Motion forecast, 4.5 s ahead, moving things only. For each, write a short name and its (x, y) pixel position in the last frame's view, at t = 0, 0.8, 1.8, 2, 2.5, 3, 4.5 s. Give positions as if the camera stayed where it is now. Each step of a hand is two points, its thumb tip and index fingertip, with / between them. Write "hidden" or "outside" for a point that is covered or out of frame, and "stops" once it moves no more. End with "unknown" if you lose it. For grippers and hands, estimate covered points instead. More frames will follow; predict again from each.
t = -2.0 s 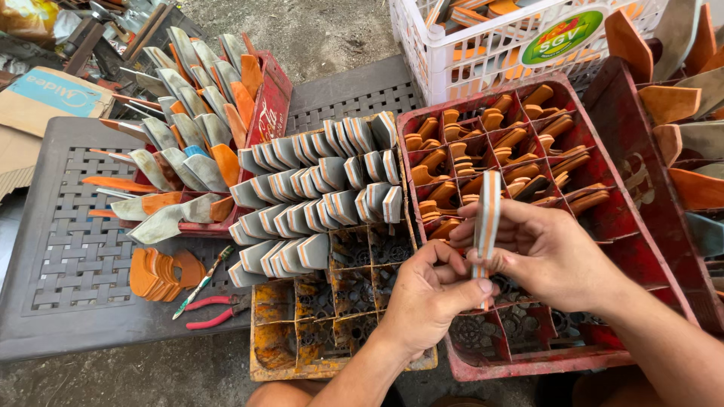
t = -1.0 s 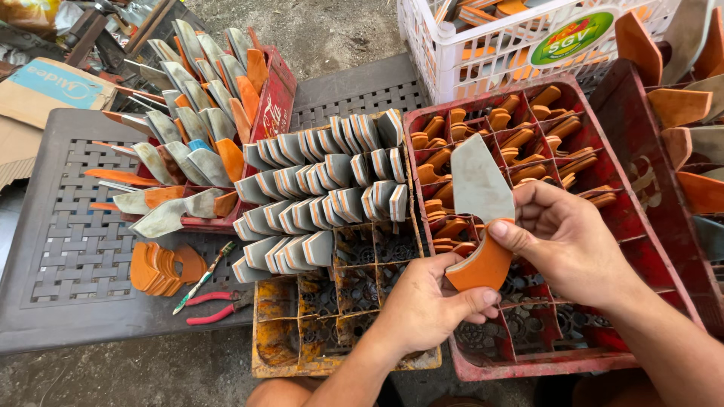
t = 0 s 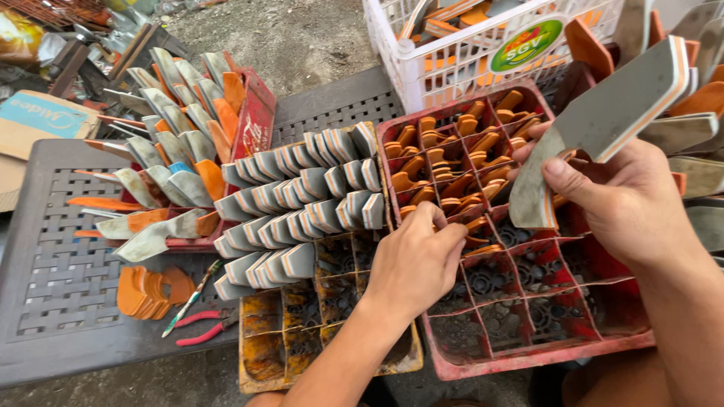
gray layered sheath blank with orange end: (594, 127) (463, 191) (483, 228) (475, 205) (488, 212) (470, 220) (462, 227)
curved orange plastic piece: hidden hidden (434, 228) (402, 221) (429, 257) (435, 258) (439, 253)
left hand: (464, 242)/(462, 232) (459, 235)/(453, 226) (459, 264)/(437, 243) (416, 254)/(401, 227) (445, 287)/(422, 255) (448, 288)/(427, 258) (445, 276)/(434, 257)
right hand: (549, 162)/(535, 142) (478, 224)/(498, 181) (444, 243)/(443, 228) (469, 220)/(470, 195) (466, 234)/(456, 208) (452, 246)/(449, 222) (448, 253)/(447, 225)

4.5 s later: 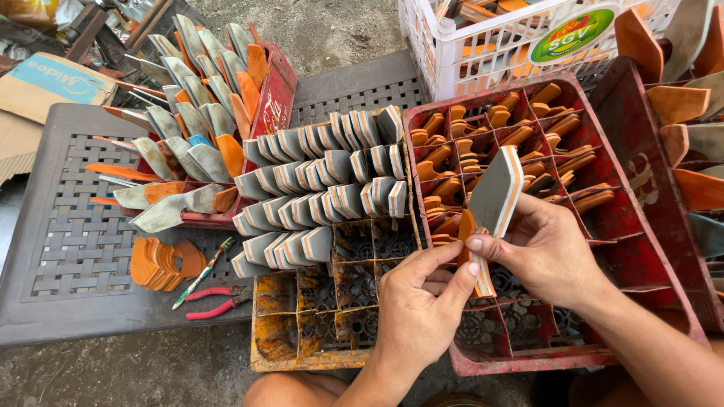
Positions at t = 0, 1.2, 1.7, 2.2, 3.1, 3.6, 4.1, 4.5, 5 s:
gray layered sheath blank with orange end: (492, 215) (532, 204) (525, 232) (480, 209) (461, 218) (423, 194) (414, 224) (397, 224) (421, 241)
curved orange plastic piece: (466, 240) (491, 253) (501, 279) (478, 257) (445, 255) (434, 238) hidden hidden hidden
left hand: (474, 263)/(461, 244) (490, 281)/(492, 265) (509, 327)/(530, 276) (507, 295)/(492, 251) (454, 281)/(475, 248) (460, 285)/(438, 220) (463, 276)/(449, 220) (450, 258)/(434, 219) (469, 286)/(457, 240)
right hand: (475, 241)/(474, 213) (507, 233)/(488, 206) (533, 241)/(494, 204) (496, 231)/(500, 231) (475, 313)/(458, 248) (481, 262)/(458, 214) (477, 277)/(455, 227) (470, 262)/(442, 219) (477, 271)/(459, 235)

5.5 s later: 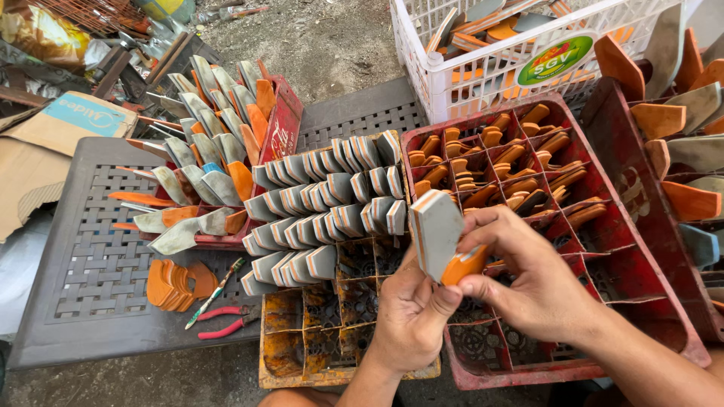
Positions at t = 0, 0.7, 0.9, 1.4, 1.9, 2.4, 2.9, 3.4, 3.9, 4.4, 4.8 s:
gray layered sheath blank with orange end: (441, 240) (502, 251) (496, 243) (476, 251) (483, 255) (502, 303) (497, 305) (511, 307) (535, 234) (494, 129) (458, 35)
curved orange plastic piece: hidden (470, 302) (472, 274) (469, 281) (484, 296) (502, 346) (495, 348) (497, 334) hidden hidden hidden
left hand: (455, 289)/(465, 252) (460, 269)/(470, 246) (484, 284)/(496, 268) (481, 281)/(497, 270) (496, 304)/(514, 286) (494, 286)/(528, 315) (489, 294)/(515, 306) (471, 283)/(509, 300) (459, 258)/(453, 273) (475, 267)/(462, 283) (477, 266)/(465, 279)
right hand: (461, 287)/(467, 250) (482, 275)/(463, 239) (482, 266)/(469, 226) (466, 263)/(464, 238) (516, 211)/(480, 238) (530, 254)/(492, 286) (522, 258)/(492, 282) (515, 251)/(498, 280) (536, 238)/(530, 218) (663, 9)/(646, 52) (569, 176)/(578, 176)

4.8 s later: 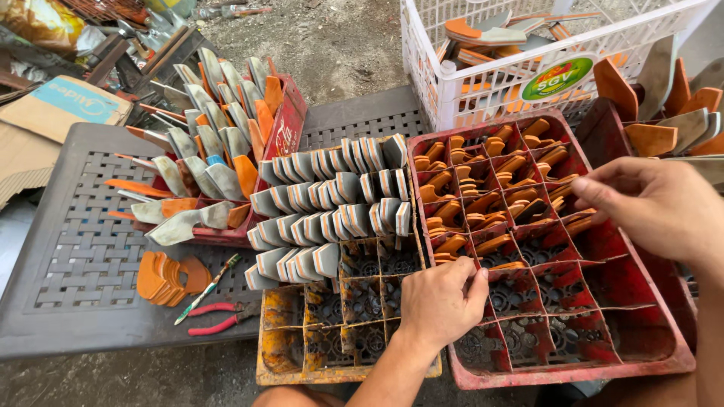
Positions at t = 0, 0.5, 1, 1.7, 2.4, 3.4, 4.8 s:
gray layered sheath blank: (327, 259) (327, 259) (327, 259) (327, 259) (328, 259) (439, 322) (504, 258)
curved orange plastic piece: hidden hidden hidden hidden hidden (436, 251) (450, 279)
left hand: (485, 269)/(472, 281) (425, 288)/(415, 286) (424, 322)/(417, 311) (321, 291)/(315, 236) (324, 284)/(327, 241) (438, 352)/(437, 293) (455, 300)/(439, 266)
right hand: (576, 187)/(582, 188) (533, 247)/(538, 231) (510, 259)/(499, 246) (516, 273)/(507, 261) (515, 253)/(488, 240) (458, 347)/(454, 268) (463, 280)/(462, 245)

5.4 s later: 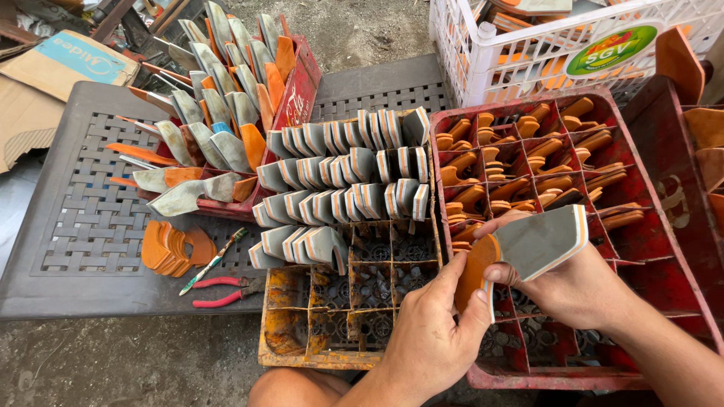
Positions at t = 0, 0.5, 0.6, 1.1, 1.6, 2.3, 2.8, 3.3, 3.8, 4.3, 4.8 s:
gray layered sheath blank: (532, 246) (524, 250) (521, 244) (512, 237) (513, 243) (511, 247) (507, 242) (482, 239) (488, 245) (532, 254) (511, 214)
left hand: (484, 293)/(465, 254) (485, 299)/(471, 254) (489, 300)/(480, 260) (496, 295)/(502, 283) (496, 297)/(500, 279) (493, 297)/(497, 282) (490, 297)/(497, 284) (481, 291)/(495, 275) (487, 299)/(497, 308) (492, 289)/(482, 262) (483, 280)/(472, 270)
right hand: (486, 275)/(484, 234) (484, 276)/(479, 245) (485, 270)/(480, 248) (490, 268)/(482, 246) (488, 270)/(481, 246) (477, 273)/(474, 258) (483, 270)/(478, 252) (485, 330)/(463, 216) (488, 338)/(468, 240) (484, 280)/(472, 235) (497, 235)/(485, 223)

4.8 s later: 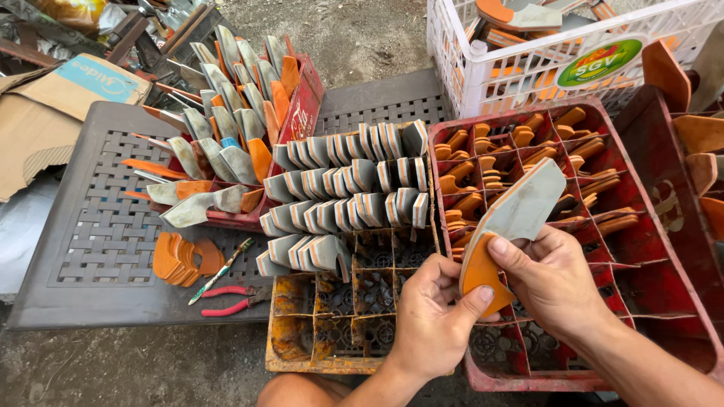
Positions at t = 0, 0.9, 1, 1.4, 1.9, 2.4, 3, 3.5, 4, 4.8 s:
gray layered sheath blank: (512, 223) (478, 223) (480, 224) (470, 218) (494, 224) (478, 262) (454, 234) (457, 243) (463, 266) (461, 248)
left hand: (487, 288)/(476, 279) (505, 298)/(479, 248) (502, 300)/(482, 253) (498, 291)/(470, 250) (495, 283)/(480, 285) (494, 294)/(499, 266) (464, 255)/(474, 253) (467, 266)/(477, 259) (470, 280)/(478, 270) (470, 274)/(483, 269)
right hand: (500, 243)/(488, 232) (499, 253)/(501, 247) (500, 253)/(504, 246) (491, 247)/(489, 234) (499, 255)/(489, 225) (508, 265)/(489, 229) (526, 264)/(512, 249) (566, 239)/(558, 226) (556, 276)/(527, 272) (542, 266)/(535, 256)

